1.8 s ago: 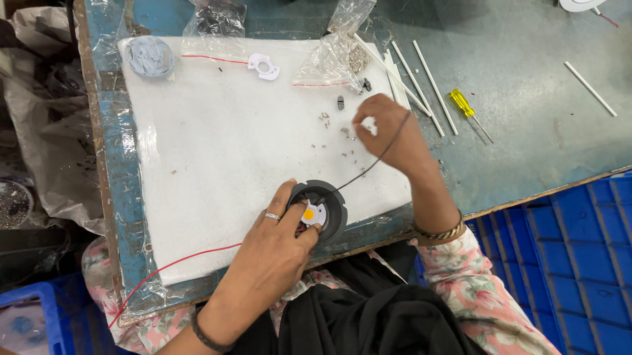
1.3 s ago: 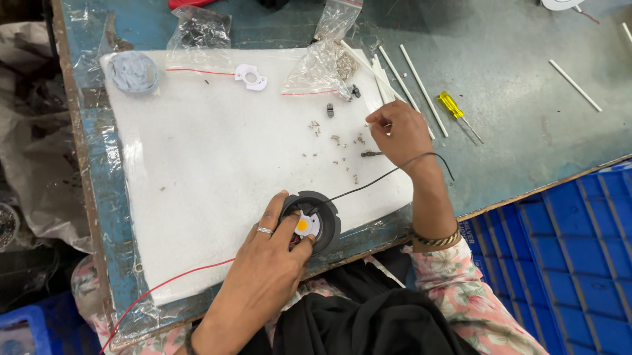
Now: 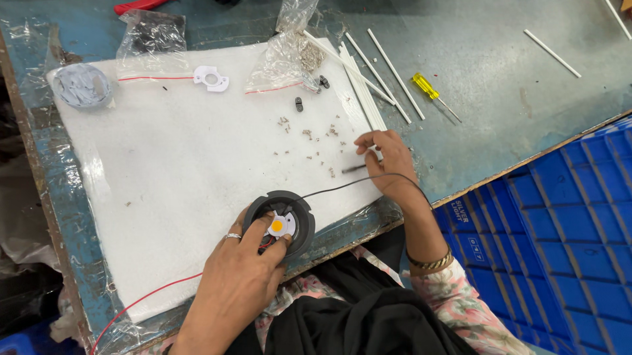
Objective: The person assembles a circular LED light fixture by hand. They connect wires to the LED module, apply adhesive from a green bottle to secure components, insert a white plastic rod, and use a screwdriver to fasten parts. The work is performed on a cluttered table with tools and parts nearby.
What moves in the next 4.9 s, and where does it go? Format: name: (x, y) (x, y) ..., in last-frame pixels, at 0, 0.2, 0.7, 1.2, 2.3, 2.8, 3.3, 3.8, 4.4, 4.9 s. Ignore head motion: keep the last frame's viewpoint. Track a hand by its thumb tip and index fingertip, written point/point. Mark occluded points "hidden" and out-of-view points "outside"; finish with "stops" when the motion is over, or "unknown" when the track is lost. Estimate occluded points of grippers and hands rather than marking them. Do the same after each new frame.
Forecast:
black round LED housing with red and black wires: (279, 224) (280, 223) (279, 222) (283, 220) (280, 219) (279, 217) (273, 223) (265, 214) (273, 216) (280, 215)
green electric screwdriver: hidden hidden hidden hidden hidden hidden (365, 35) (465, 34) (459, 110) (423, 127)
dark metal screwdriver bit: (355, 169) (374, 207) stops
dark metal screwdriver bit: hidden hidden hidden hidden hidden hidden (330, 167) hidden hidden (292, 223)
left hand: (279, 269)/(286, 240) (280, 268)/(287, 239) (279, 267)/(284, 241) (281, 264)/(284, 241) (280, 258)/(277, 244) (278, 257)/(281, 238) (274, 262)/(282, 237) (275, 252)/(279, 229) (278, 258)/(285, 232) (278, 258)/(283, 234)
right hand: (371, 153)/(359, 145) (359, 147)/(354, 140) (345, 153)/(346, 151) (364, 269)/(362, 264) unknown

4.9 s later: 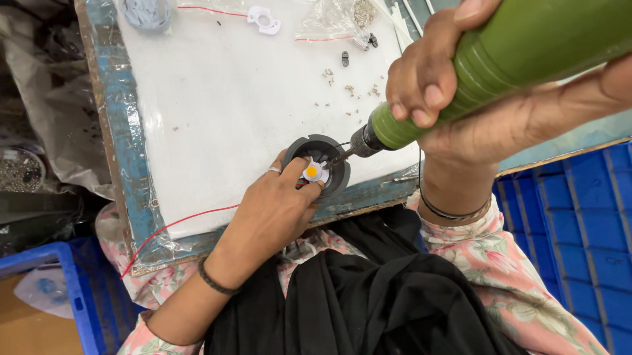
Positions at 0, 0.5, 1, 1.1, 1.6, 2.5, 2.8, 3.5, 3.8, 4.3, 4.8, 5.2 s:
black round LED housing with red and black wires: (316, 167) (315, 167) (315, 168) (314, 169) (310, 166) (326, 158) stops
green electric screwdriver: (499, 59) (486, 55) (484, 86) (483, 86) (571, 90) (600, 1) outside outside outside outside outside (607, 10)
dark metal screwdriver bit: (339, 159) (332, 161) (323, 168) (321, 169) (417, 143) (465, 107) (475, 101) (481, 102) (478, 107) (492, 112) (521, 108) (502, 100)
left hand: (310, 208)/(317, 185) (312, 209)/(313, 190) (309, 202)/(309, 193) (310, 200)/(308, 195) (304, 208)/(312, 187) (362, 101)/(376, 97) (369, 101)/(384, 91) (371, 89)/(375, 91) (359, 96)/(369, 81) (371, 77)/(369, 75) (385, 52)/(390, 51) (503, 114)/(537, 103)
right hand: outside/(462, 55) outside/(450, 48) outside/(437, 96) outside/(434, 99) outside/(583, 19) outside/(541, 7) outside/(535, 20) outside/(529, 20) outside/(522, 32) outside/(538, 27) outside/(614, 0) outside

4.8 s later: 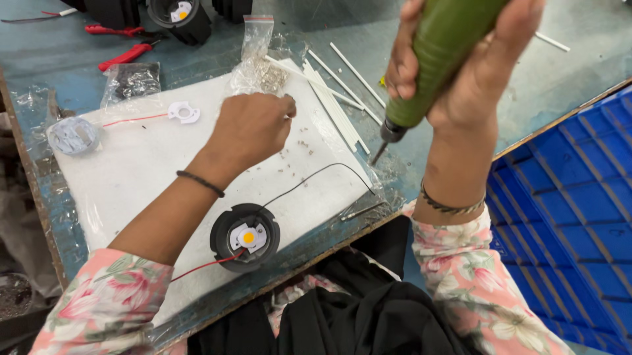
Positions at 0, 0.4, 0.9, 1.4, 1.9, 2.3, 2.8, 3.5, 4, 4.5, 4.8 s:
green electric screwdriver: (444, 44) (410, 59) (351, 18) outside (274, 15) outside outside outside outside outside outside
dark metal screwdriver bit: (379, 153) (364, 148) (346, 143) (329, 138) (329, 165) (335, 164) (342, 164) (351, 147) (355, 145) (334, 138) (315, 124)
left hand: (282, 119)/(288, 116) (368, 161)/(393, 144) (330, 79)/(306, 66) (316, 126)/(295, 90) (306, 147)/(287, 122) (298, 95)/(273, 70) (313, 128)/(286, 95) (339, 131)/(314, 114) (343, 134)/(315, 95) (315, 125)/(289, 78) (296, 109)/(275, 66)
right hand: (536, 31)/(416, 47) outside/(393, 34) (408, 92)/(374, 72) (335, 160)/(323, 150) (331, 181)/(325, 169) (332, 188)/(322, 179) (373, 180)/(339, 157) (363, 151)/(339, 150) (365, 144)/(339, 151) (347, 128)/(328, 146) (333, 128)/(310, 120)

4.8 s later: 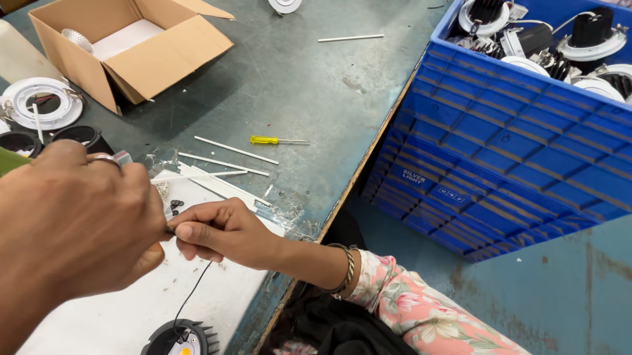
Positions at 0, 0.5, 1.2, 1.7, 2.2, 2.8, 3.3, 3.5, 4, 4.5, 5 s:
green electric screwdriver: (12, 163) (41, 189) (71, 126) (101, 189) (136, 173) (115, 183) (89, 188) (84, 165) outside outside (21, 220)
dark metal screwdriver bit: (173, 231) (189, 258) (172, 211) (154, 249) (145, 265) (121, 259) (94, 264) (106, 266) (48, 354) hidden hidden
tiny silver screw: hidden hidden hidden hidden hidden hidden hidden hidden (153, 341) (203, 330) hidden
left hand: (143, 233)/(99, 216) (132, 215)/(119, 225) (140, 289)/(122, 280) (148, 282)/(142, 276) (167, 278)/(168, 269) (178, 269)/(185, 260) (196, 267)/(202, 263) (188, 261)/(185, 262) (158, 340)/(143, 345) (211, 332)/(203, 347) (218, 329)/(209, 329)
right hand: (188, 226)/(170, 229) (185, 145)/(151, 150) (49, 60)/outside (70, 136)/(60, 176) (151, 138)/(130, 175) (116, 154)/(120, 184) (72, 170)/(108, 187) (91, 148)/(76, 160) outside outside (48, 227)/(31, 259)

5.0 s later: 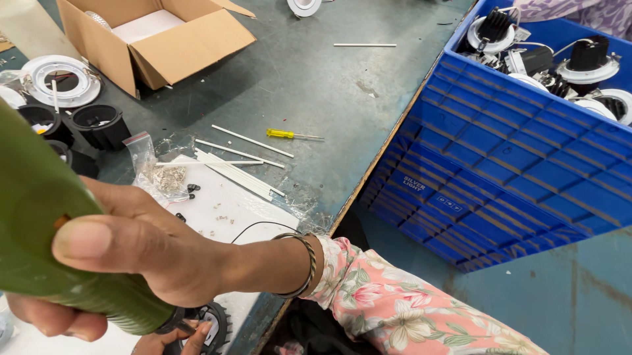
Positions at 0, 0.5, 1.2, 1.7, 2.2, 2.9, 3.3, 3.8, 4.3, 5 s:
black round LED housing with red and black wires: (202, 327) (202, 327) (202, 327) (202, 327) (180, 348) (183, 345) (187, 343) (188, 343) (191, 342) (192, 347)
green electric screwdriver: (49, 222) (58, 234) (58, 243) (62, 241) (105, 260) (59, 326) (46, 340) (55, 329) (50, 338) (51, 340)
left hand: (206, 332)/(197, 331) (203, 322)/(196, 319) (193, 318)/(184, 313) (186, 352)/(168, 344) outside outside/(159, 354) (213, 352)/(150, 346) (217, 353)/(142, 340) (221, 351)/(144, 340) (222, 349)/(154, 346)
right hand: (79, 232)/(52, 260) (70, 247)/(59, 269) (66, 262)/(48, 267) (99, 226)/(23, 259) (100, 266)/(68, 299) outside outside outside outside outside

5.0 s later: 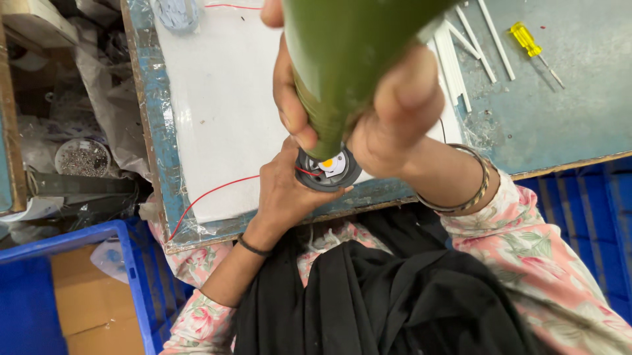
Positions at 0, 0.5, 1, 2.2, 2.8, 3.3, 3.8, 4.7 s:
black round LED housing with red and black wires: (329, 162) (328, 154) (331, 154) (229, 84) (313, 118) (327, 120) (323, 122) (317, 119)
green electric screwdriver: (346, 49) hidden hidden outside hidden hidden hidden hidden
left hand: (348, 186)/(306, 134) (329, 236)/(313, 190) (336, 189)/(316, 118) (269, 98)/(209, 87) (325, 132)/(314, 119) (333, 137)/(340, 131) (329, 136)/(333, 128) (325, 134)/(318, 110)
right hand: (435, 70)/(292, 37) (379, 76)/(366, 55) (336, 198)/(316, 127) (416, 143)/(414, 134) (357, 188)/(362, 179) (342, 172)/(346, 177) (364, 156)/(369, 163) (346, 176)/(353, 175)

